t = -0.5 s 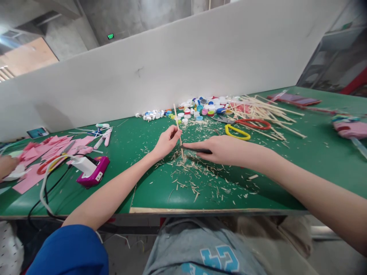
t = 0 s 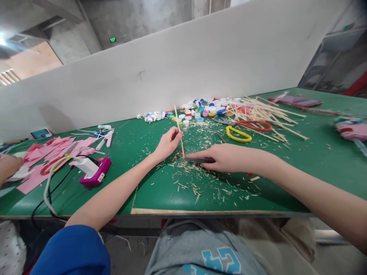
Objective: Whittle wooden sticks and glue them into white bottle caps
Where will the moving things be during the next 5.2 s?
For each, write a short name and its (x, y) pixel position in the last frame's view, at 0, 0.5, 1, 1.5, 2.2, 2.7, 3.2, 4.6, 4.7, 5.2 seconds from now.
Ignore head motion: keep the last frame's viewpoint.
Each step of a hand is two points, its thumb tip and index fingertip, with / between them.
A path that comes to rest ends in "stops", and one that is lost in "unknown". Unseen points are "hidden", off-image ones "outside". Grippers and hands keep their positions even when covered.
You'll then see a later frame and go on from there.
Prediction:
dark utility knife: (200, 160) (198, 151) (199, 153) (200, 161) (198, 151) (199, 157) (200, 151) (196, 152) (196, 154) (196, 149)
right hand: (202, 163)/(185, 157) (198, 154)/(185, 146) (200, 156)/(185, 148) (204, 163)/(187, 158) (199, 155)/(186, 146) (200, 162)/(185, 155) (200, 154)/(185, 144) (197, 156)/(181, 147) (197, 159)/(181, 151) (197, 152)/(182, 143)

